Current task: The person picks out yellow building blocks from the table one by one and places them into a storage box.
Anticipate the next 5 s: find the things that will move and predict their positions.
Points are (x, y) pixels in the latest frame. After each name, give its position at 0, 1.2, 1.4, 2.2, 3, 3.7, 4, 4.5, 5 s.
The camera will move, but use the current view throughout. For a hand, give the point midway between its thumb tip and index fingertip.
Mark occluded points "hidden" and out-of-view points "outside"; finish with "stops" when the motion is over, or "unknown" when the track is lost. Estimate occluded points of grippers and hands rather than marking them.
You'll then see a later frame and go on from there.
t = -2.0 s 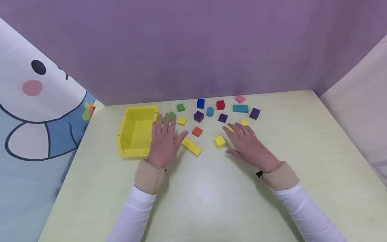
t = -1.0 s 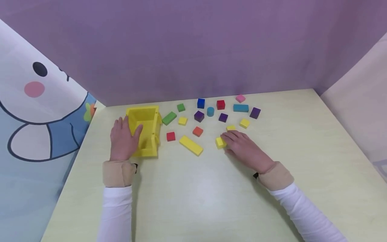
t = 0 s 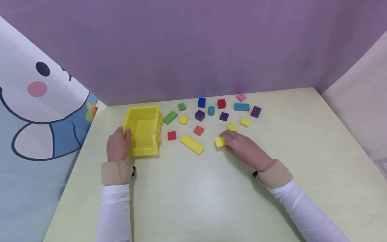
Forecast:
yellow cube block: (220, 142) (201, 138) (200, 137) (183, 136) (154, 136) (146, 138) hidden hidden hidden
right hand: (222, 144) (202, 139) (201, 139) (183, 139) (155, 137) (141, 137) (143, 139) (145, 142) (144, 144)

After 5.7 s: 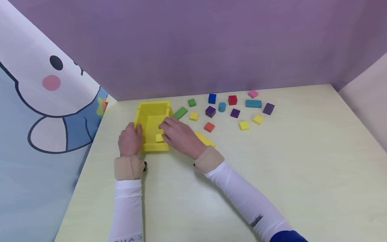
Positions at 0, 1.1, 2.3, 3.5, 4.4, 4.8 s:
long yellow block: (204, 140) (200, 138) (201, 134) (175, 122) (152, 124) (152, 125)
right hand: (160, 132) (198, 140) (199, 137) (173, 124) (151, 125) (151, 127)

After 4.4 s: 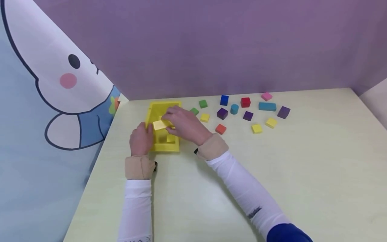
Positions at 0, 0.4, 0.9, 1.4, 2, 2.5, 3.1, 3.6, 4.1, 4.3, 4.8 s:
long yellow block: (164, 124) (163, 125) (161, 131) (159, 135) (160, 137) (166, 136) stops
right hand: (163, 125) (163, 127) (161, 131) (161, 132) (159, 136) (162, 131) (178, 124) (194, 117) (204, 118) stops

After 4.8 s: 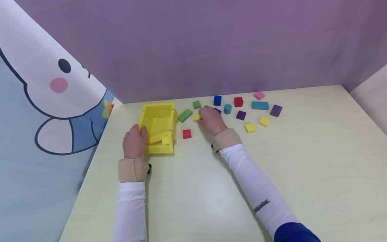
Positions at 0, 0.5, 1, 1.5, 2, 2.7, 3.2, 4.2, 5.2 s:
flat yellow square block: (197, 117) (193, 110) (185, 109) (178, 111) (166, 118) (155, 131) (152, 137) stops
right hand: (197, 119) (191, 112) (185, 110) (177, 112) (166, 119) (156, 133) (153, 139) (152, 135) (183, 124)

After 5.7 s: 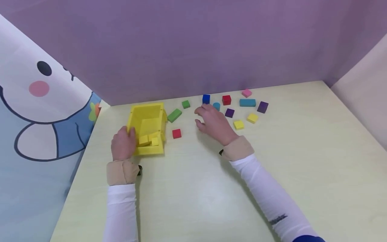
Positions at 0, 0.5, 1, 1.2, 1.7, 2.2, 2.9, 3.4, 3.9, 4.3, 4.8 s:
flat yellow square block: (239, 124) (239, 124) (239, 124) (239, 124) (237, 123) (236, 120) (232, 114) (228, 114) (215, 112) (208, 113) (193, 114)
right hand: (194, 118) (212, 117) (227, 118) (233, 121) (236, 126) (234, 122) (228, 116) (224, 115) (211, 114) (203, 115) (189, 116)

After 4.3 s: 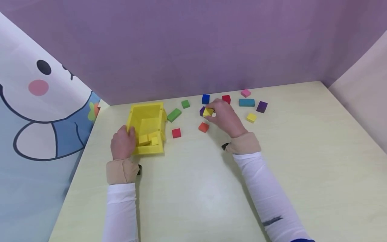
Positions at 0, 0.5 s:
flat yellow square block: (208, 112) (193, 113)
right hand: (203, 114) (189, 115)

